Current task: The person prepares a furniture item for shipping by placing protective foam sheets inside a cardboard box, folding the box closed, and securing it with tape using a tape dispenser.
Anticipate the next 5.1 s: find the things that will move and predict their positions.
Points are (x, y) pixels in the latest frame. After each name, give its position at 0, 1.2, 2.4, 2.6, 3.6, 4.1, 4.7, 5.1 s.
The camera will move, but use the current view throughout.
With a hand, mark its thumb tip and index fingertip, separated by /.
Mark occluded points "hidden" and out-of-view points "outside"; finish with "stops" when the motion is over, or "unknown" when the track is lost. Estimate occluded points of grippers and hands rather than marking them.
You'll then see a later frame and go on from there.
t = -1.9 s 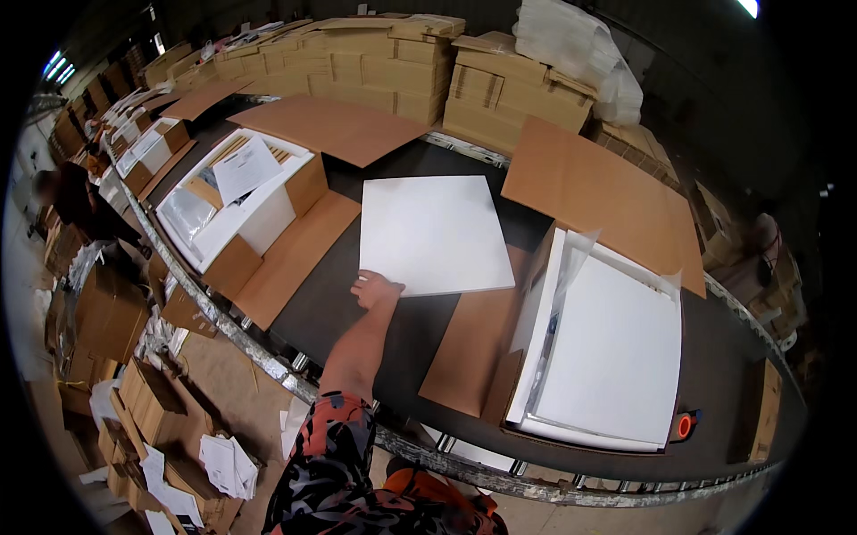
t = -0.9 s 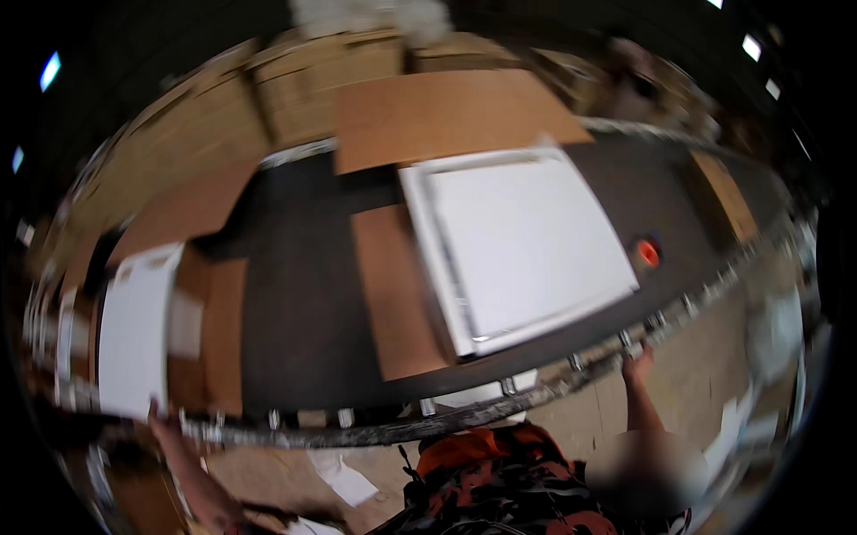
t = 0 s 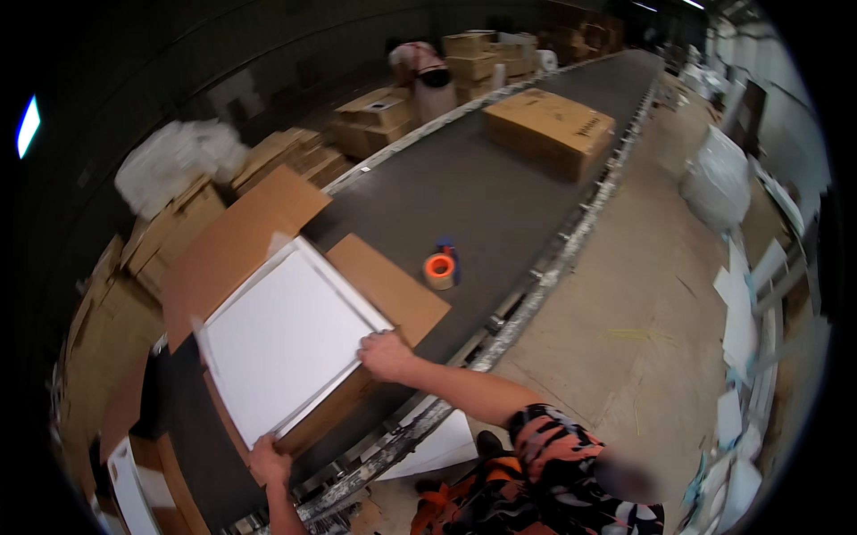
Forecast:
sweeek cardboard box: (295, 334) (338, 377) (336, 369) (336, 372) (340, 353) (345, 360) (371, 349) (393, 336)
left hand: (282, 453)/(277, 440) (346, 465)/(329, 438) (392, 490)/(358, 467) (401, 486)/(365, 458) (412, 464)/(377, 421) (424, 438)/(403, 419) (446, 425)/(412, 399) (436, 428)/(408, 403)
right hand: (374, 364)/(373, 359) (405, 426)/(376, 397) (416, 452)/(394, 398) (421, 450)/(397, 395) (423, 204)/(423, 192) (496, 363)/(492, 328) (494, 364)/(490, 346) (503, 392)/(501, 370)

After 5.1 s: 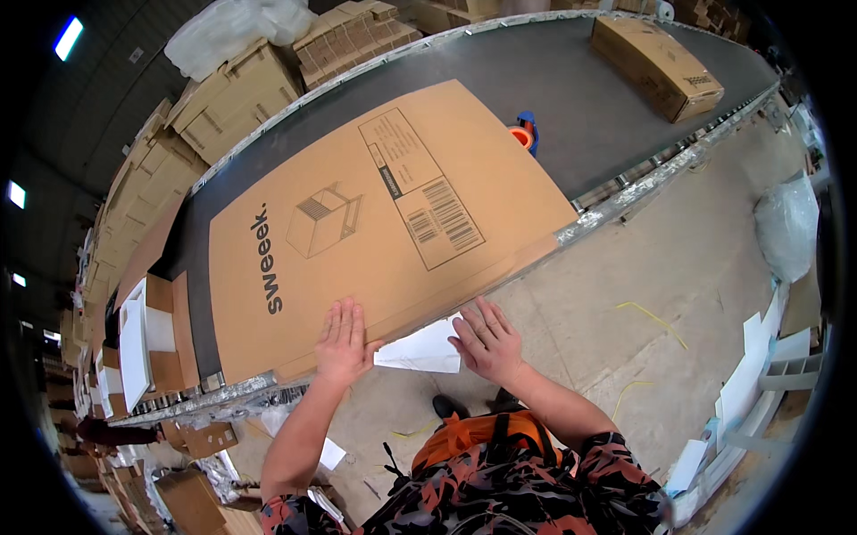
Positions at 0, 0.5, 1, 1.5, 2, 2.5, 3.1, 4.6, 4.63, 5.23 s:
sweeek cardboard box: (375, 227) (372, 202) (382, 213) (394, 209) (397, 171) (389, 181) (376, 192) (381, 203) (376, 206) (372, 202)
orange and blue tape dispenser: (524, 134) (524, 134) (524, 134) (524, 134) (524, 134) (543, 150) (458, 164) (403, 211) (409, 225) (439, 333)
left hand: (381, 343)/(356, 307) (377, 310)/(354, 277) (311, 144)/(298, 135) (327, 112)/(319, 118) (417, 301)/(413, 243) (419, 303)/(416, 248) (434, 282)/(415, 227) (364, 330)/(352, 287) (366, 330)/(354, 287) (359, 332)/(337, 293)
right hand: (456, 335)/(463, 310) (421, 246)/(433, 235) (429, 249)/(432, 234) (449, 253)/(448, 246) (458, 256)/(456, 253) (549, 151)/(553, 140) (467, 179)/(467, 156) (394, 218)/(399, 196) (394, 218)/(400, 202) (439, 347)/(443, 331)

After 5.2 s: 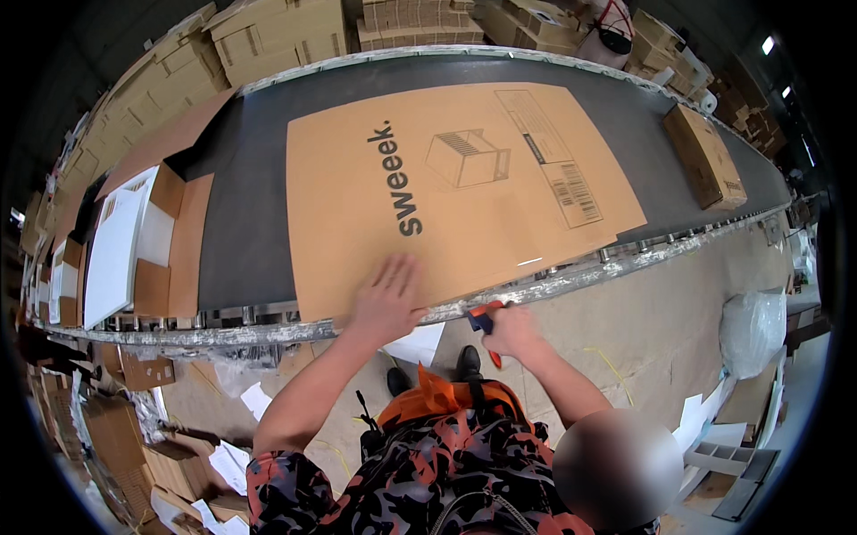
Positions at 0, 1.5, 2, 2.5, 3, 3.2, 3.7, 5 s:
sweeek cardboard box: (455, 187) (471, 188) (471, 188) (471, 188) (478, 185) (491, 182) (490, 185) (467, 167)
orange and blue tape dispenser: (487, 328) (512, 328) (535, 325) (562, 260) (539, 267) (536, 265) (630, 238) (555, 164)
left hand: (426, 311)/(414, 267) (440, 314)/(439, 300) (482, 319)/(490, 320) (414, 294)/(405, 298) (452, 277)/(430, 258) (445, 281)/(428, 258) (571, 263)/(553, 218) (366, 187)/(352, 146)
right hand: (493, 341)/(494, 327) (531, 354)/(512, 321) (576, 330)/(551, 332) (597, 274)/(567, 263) (570, 282)/(542, 270) (577, 281)/(558, 268) (641, 259)/(634, 250) (567, 169)/(559, 144)

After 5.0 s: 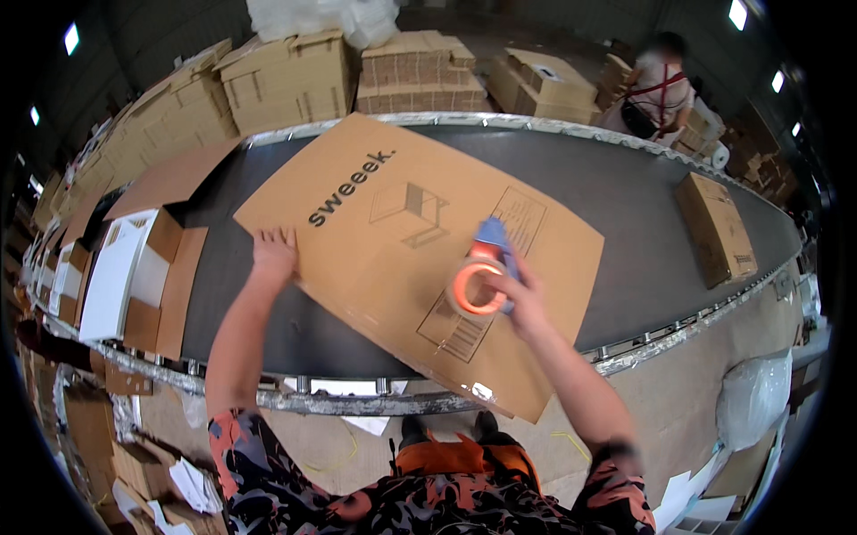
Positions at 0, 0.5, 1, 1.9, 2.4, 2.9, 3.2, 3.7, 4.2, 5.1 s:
sweeek cardboard box: (422, 254) (429, 260) (430, 264) (475, 292) (482, 296) (482, 292) (485, 288) (469, 287) (483, 267) (498, 265)
orange and blue tape dispenser: (483, 273) (431, 276) (431, 276) (431, 276) (431, 276) (431, 276) (431, 276) (431, 276) (546, 288) (593, 402)
left hand: (303, 271)/(293, 230) (484, 347)/(465, 317) (450, 357)/(432, 329) (404, 428)/(386, 371) (460, 420)/(473, 372) (450, 413)/(467, 361) (489, 415)/(490, 366) (511, 408)/(527, 361) (545, 392)/(560, 347) (546, 386)/(562, 343)
right hand: (492, 281)/(499, 246) (535, 222)/(560, 208) (543, 229)/(554, 233) (552, 412)/(555, 370) (559, 377)/(557, 351) (580, 407)/(559, 409) (585, 369)/(571, 370) (574, 377)/(577, 347) (547, 280)/(536, 269) (586, 392)/(589, 380)

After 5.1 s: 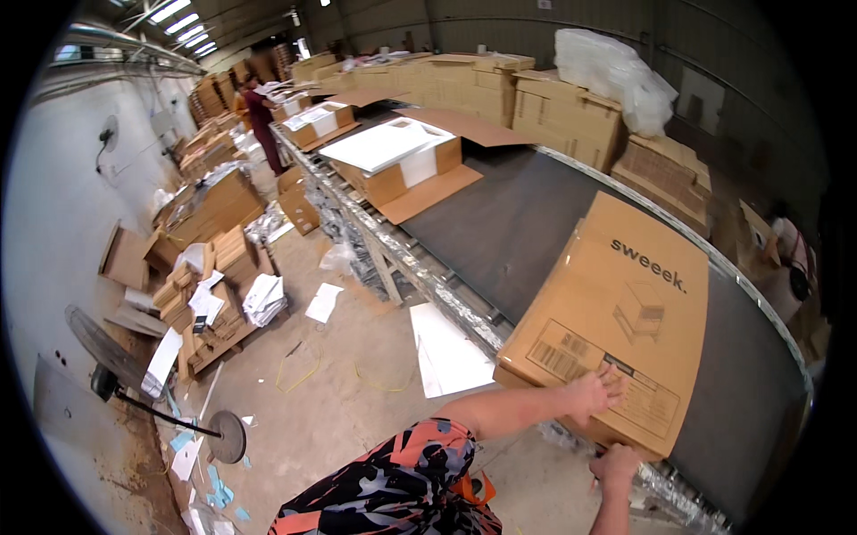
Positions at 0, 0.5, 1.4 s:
sweeek cardboard box: (619, 321) (636, 340) (632, 343)
orange and blue tape dispenser: (601, 465) (557, 518) (528, 427)
left hand: (582, 422)/(620, 395) (527, 401)/(570, 369) (516, 391)/(555, 365)
right hand: (602, 462)/(611, 457) (547, 523)/(566, 512) (505, 441)/(518, 435)

